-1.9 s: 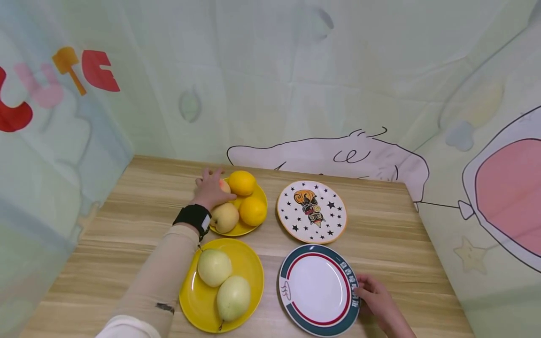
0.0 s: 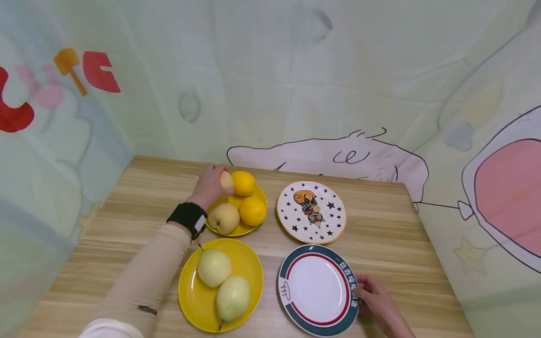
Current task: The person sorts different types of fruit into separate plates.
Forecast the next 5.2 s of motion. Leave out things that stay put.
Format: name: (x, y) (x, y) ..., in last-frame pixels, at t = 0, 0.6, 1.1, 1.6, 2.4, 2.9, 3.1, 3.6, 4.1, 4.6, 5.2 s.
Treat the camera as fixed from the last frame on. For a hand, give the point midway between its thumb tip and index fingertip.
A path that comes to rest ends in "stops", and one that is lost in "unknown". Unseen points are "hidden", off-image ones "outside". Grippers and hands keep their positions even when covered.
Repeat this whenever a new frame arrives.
peach with red blush: (223, 181) (239, 174) (258, 179) (285, 198) (311, 238) (318, 264) (316, 268) (313, 278) (314, 287) (313, 286) (307, 282)
left hand: (238, 180) (254, 173) (272, 178) (301, 199) (328, 241) (333, 266) (331, 271) (329, 284) (331, 294) (328, 292) (333, 290)

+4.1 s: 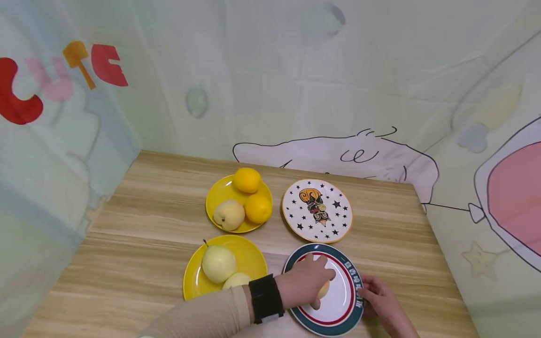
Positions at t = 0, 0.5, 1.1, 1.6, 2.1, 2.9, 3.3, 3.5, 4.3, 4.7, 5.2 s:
left hand: (335, 294) (332, 292) (338, 290) (352, 285) (346, 258) (300, 218) (276, 209) (268, 204) (253, 207) (251, 209) (250, 212)

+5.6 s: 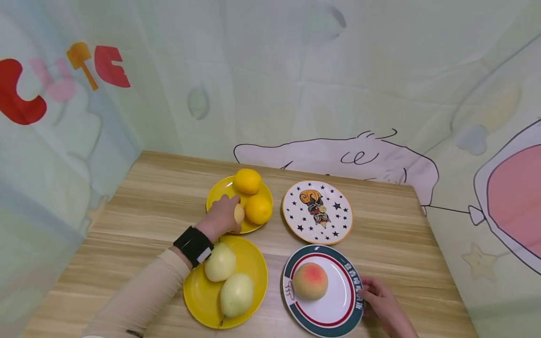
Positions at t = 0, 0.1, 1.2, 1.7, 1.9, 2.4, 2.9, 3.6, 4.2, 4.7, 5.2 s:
pale yellow peach: (233, 215) (233, 215) (235, 209) (236, 206) (238, 205) (251, 204) (263, 207) (284, 222) (296, 234) (307, 245) (325, 259)
left hand: (248, 215) (248, 216) (248, 213) (250, 207) (252, 205) (265, 207) (276, 208) (298, 222) (312, 237) (325, 248) (341, 264)

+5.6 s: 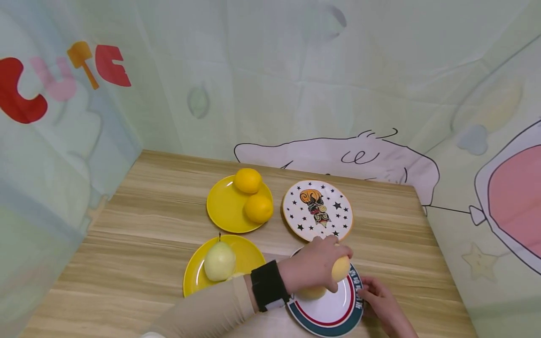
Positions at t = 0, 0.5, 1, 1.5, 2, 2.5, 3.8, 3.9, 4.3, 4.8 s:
pale yellow peach: (336, 269) (349, 285) (352, 297) (352, 303) (348, 297) (342, 297) hidden hidden (334, 288) (334, 288)
left hand: (351, 274) (362, 291) (367, 307) (366, 314) (362, 301) (360, 297) (376, 286) (377, 282) (358, 255) (306, 217)

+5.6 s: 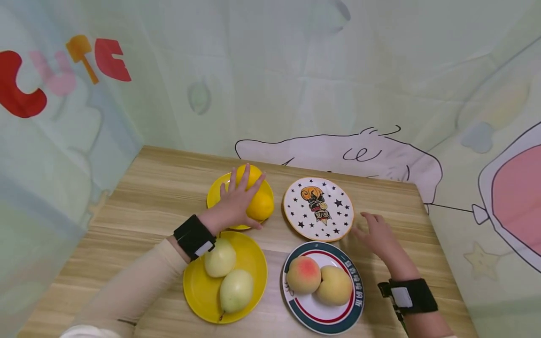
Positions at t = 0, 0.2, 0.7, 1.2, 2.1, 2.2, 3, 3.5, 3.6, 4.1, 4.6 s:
yellow lemon: (260, 206) (260, 206) (260, 206) (262, 206) (264, 206) (263, 206) (264, 207) (263, 205) (263, 206) (266, 202) (277, 198)
left hand: (270, 200) (273, 201) (273, 200) (278, 203) (279, 209) (278, 209) (278, 209) (277, 209) (277, 209) (280, 206) (291, 201)
right hand: (363, 220) (362, 205) (358, 204) (356, 207) stops

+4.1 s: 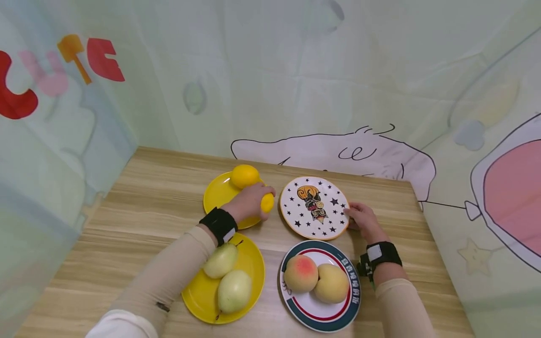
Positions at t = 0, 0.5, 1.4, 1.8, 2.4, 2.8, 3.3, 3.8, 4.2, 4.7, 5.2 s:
yellow lemon: (263, 202) (273, 198) (306, 208) (316, 214) (318, 220) (319, 219) (321, 214) stops
left hand: (277, 205) (287, 201) (319, 212) (329, 218) (330, 224) (332, 220) (338, 204) (324, 189) (314, 182) (291, 173) (276, 174)

